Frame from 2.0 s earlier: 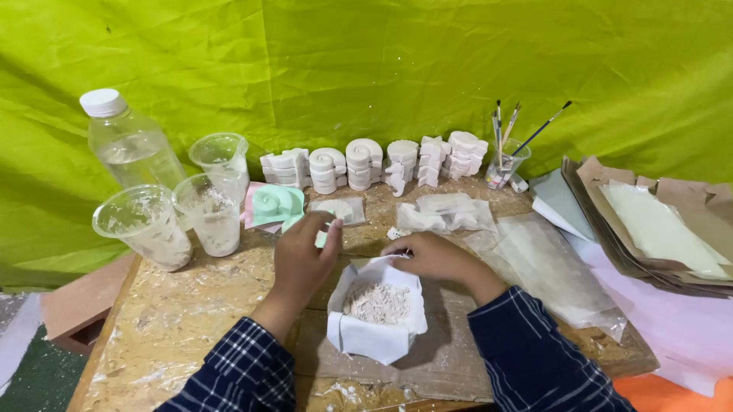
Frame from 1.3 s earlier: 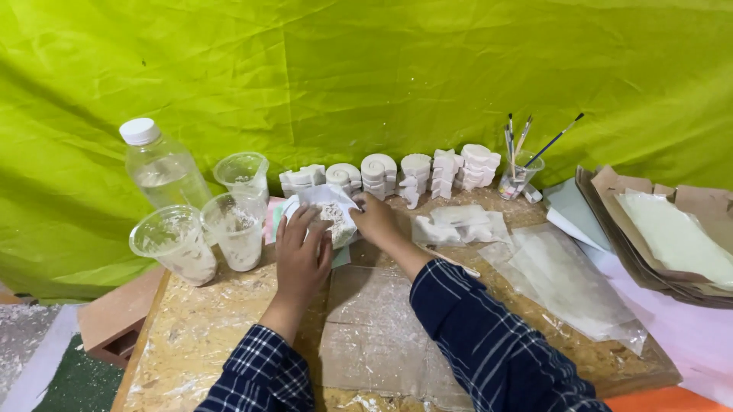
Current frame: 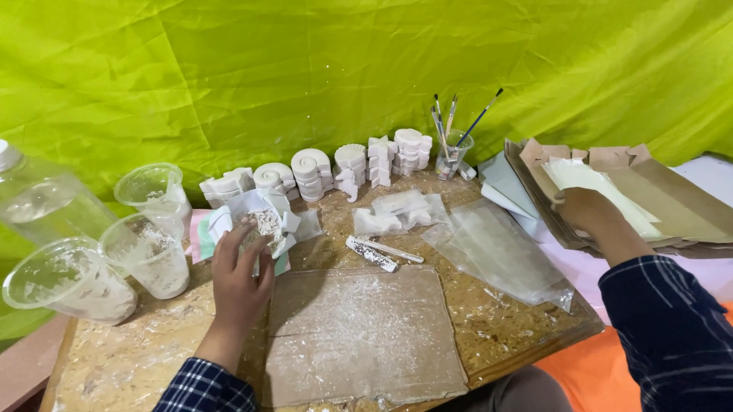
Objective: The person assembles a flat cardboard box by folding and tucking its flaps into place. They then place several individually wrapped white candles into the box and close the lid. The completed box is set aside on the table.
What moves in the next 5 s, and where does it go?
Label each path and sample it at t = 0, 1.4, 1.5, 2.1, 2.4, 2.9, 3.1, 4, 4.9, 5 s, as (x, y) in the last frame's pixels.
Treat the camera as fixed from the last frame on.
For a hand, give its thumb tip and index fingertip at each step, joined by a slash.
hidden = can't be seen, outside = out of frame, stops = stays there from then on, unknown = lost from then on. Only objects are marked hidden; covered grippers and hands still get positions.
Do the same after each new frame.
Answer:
brown cardboard box blank: (636, 197) (640, 198) (642, 200) (542, 227) (522, 234) (518, 251) (518, 251) (499, 282) (412, 319) (415, 319)
stack of clear plastic bags: (604, 195) (606, 194) (611, 195) (521, 234) (500, 245) (504, 258) (510, 259) (469, 288) (376, 336) (379, 335)
stack of flat cardboard blanks: (619, 238) (628, 227) (630, 226) (666, 229) (666, 229) (666, 229) (666, 229) (646, 197) (631, 203) (631, 203)
left hand: (267, 251)/(267, 236) (265, 252)/(267, 234) (266, 254)/(270, 237) (373, 317)/(388, 301) (382, 310)/(383, 281) (441, 315)/(438, 289) (444, 318)/(444, 294) (378, 332)/(369, 266) (298, 330)/(290, 325) (309, 342)/(319, 335)
right hand: (556, 204)/(555, 199) (577, 211)/(568, 185) (585, 213)/(575, 190) (490, 290)/(485, 269) (479, 304)/(461, 285) (613, 320)/(618, 322) (623, 309)/(611, 307) (685, 264)/(701, 239) (429, 334)/(439, 282) (411, 337)/(426, 283)

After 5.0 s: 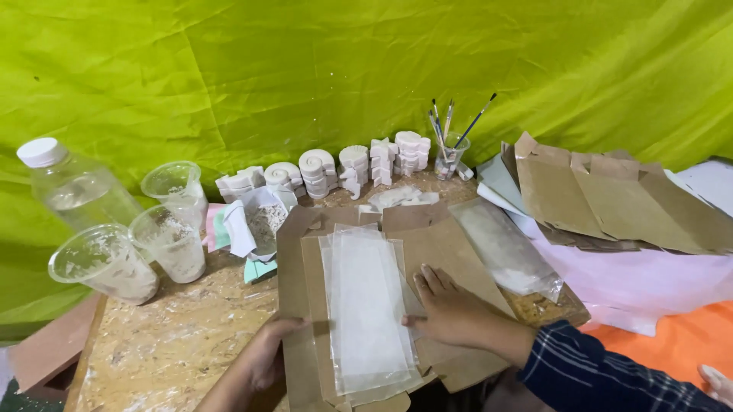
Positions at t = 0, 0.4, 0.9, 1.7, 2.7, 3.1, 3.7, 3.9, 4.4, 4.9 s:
brown cardboard box blank: (401, 298) (404, 288) (395, 284) (370, 305) (385, 286) (395, 259) (411, 242) (409, 240) (404, 240) (402, 240)
stack of clear plastic bags: (368, 309) (350, 319) (347, 314) (481, 244) (508, 251) stops
left hand: (309, 322)/(319, 319) (327, 333)/(313, 295) (308, 317)/(311, 308) (268, 300)/(246, 291) (285, 388)/(290, 377) (311, 342)/(311, 338) (347, 297)/(353, 280) (342, 305)/(343, 298) (353, 315)/(353, 313) (353, 319)/(358, 309)
right hand: (401, 318)/(417, 272) (362, 331)/(382, 271) (372, 310)/(377, 246) (483, 267)/(480, 258) (526, 343)/(496, 315) (552, 302)/(510, 262) (376, 320)/(365, 307) (385, 319)/(370, 309) (373, 320)/(366, 317) (378, 319)/(365, 315)

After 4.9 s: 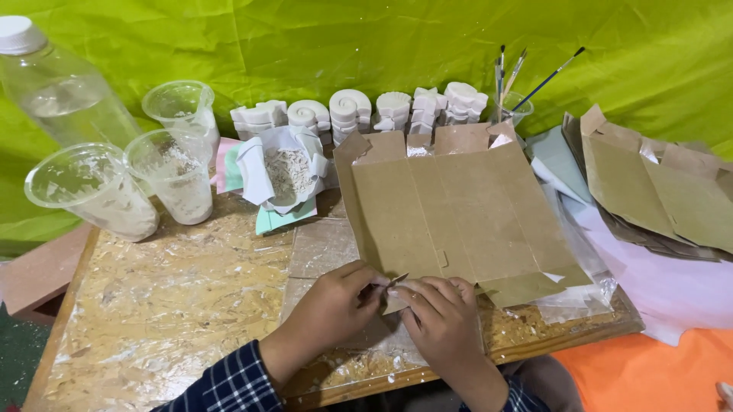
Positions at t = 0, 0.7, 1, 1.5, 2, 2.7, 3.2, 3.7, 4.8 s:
left hand: (382, 296)/(390, 285) (385, 294)/(392, 288) (383, 292)/(390, 288) (382, 294)/(387, 291) (386, 296)/(390, 291) (390, 311)/(389, 283) (375, 293)/(383, 299) (382, 300)/(386, 287) (404, 323)/(395, 294)
right hand: (408, 298)/(395, 292) (410, 299)/(404, 302) (407, 299)/(406, 307) (402, 298)/(397, 291) (405, 298)/(399, 294) (408, 301)/(406, 281) (406, 308)/(396, 292) (420, 297)/(406, 297) (414, 300)/(412, 298)

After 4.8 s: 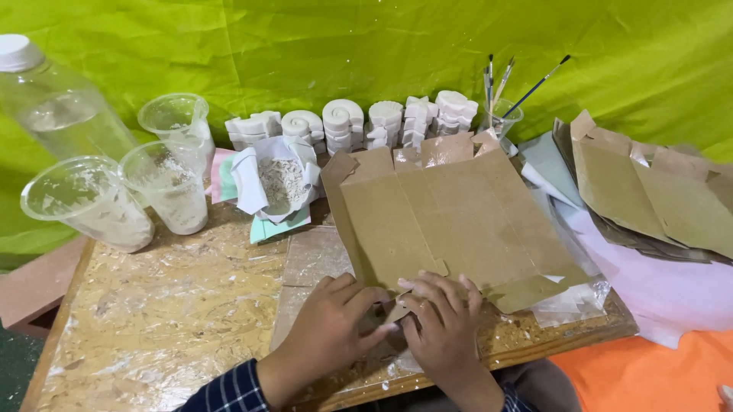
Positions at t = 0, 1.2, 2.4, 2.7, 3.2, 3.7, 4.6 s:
brown cardboard box blank: (447, 223) (442, 215) (443, 215) (429, 218) (397, 262) (362, 216) (380, 229)
left hand: (396, 329)/(387, 300) (384, 315)/(382, 301) (362, 298)/(358, 266) (361, 272)/(296, 208) (357, 284)/(315, 318) (363, 295)/(395, 256) (432, 318)/(441, 314)
right hand: (407, 306)/(404, 304) (383, 289)/(392, 300) (414, 308)/(401, 300) (500, 321)/(481, 332) (542, 218)/(518, 225) (491, 178)/(476, 161) (485, 181)/(477, 169)

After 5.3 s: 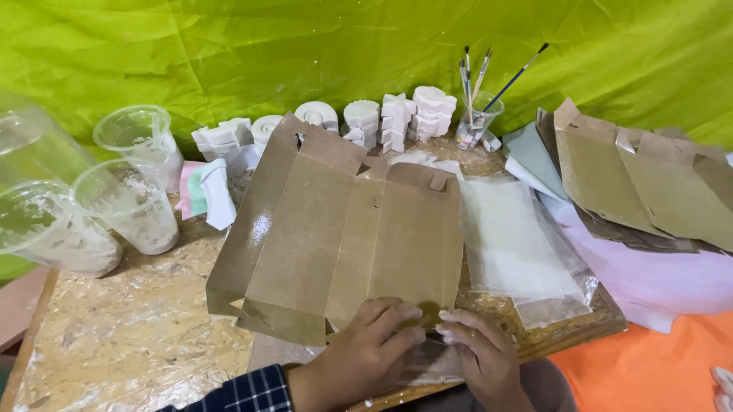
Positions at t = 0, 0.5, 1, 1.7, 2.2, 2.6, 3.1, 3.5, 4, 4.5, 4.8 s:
left hand: (415, 339)/(419, 334) (413, 333)/(425, 325) (407, 327)/(412, 325) (406, 332)/(420, 328) (408, 333)/(422, 328) (426, 355)/(419, 339) (414, 337)/(431, 327) (419, 351)/(441, 338) (436, 373)/(430, 346) (426, 353)/(423, 349) (440, 393)/(448, 390)
right hand: (453, 334)/(439, 327) (442, 340)/(444, 340) (436, 356)/(440, 356) (430, 353)/(432, 349) (437, 355)/(432, 349) (444, 355)/(437, 350) (444, 351)/(438, 345) (443, 340)/(438, 344) (426, 366)/(442, 338) (440, 354)/(443, 350) (437, 346)/(434, 344)

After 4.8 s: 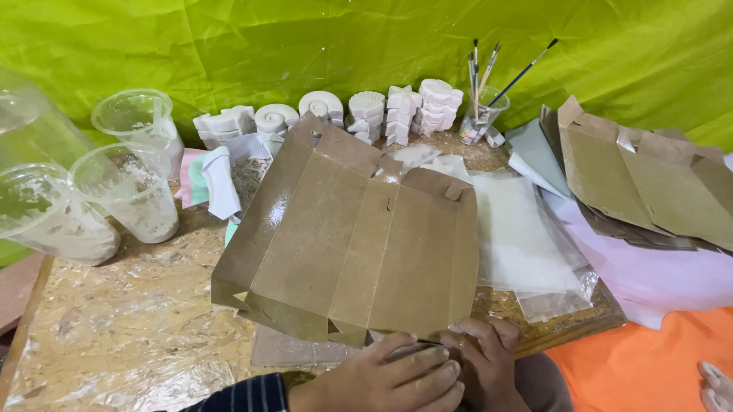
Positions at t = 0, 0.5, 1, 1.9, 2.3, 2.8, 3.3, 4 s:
brown cardboard box blank: (360, 240) (406, 214) (389, 199) (389, 192) (391, 196) (393, 199) (391, 196) (389, 195)
left hand: (449, 387)/(457, 385) (426, 377)/(460, 353) (386, 320)/(380, 286) (366, 289)/(371, 275) (364, 290)/(380, 271) (365, 292)/(388, 270) (369, 292)/(387, 262) (373, 284)/(385, 266)
right hand: (443, 341)/(438, 339) (530, 281)/(523, 283) (467, 270)/(459, 242) (409, 267)/(415, 263) (416, 263)/(418, 266) (409, 264)/(418, 268) (405, 274)/(411, 277) (413, 265)/(417, 275)

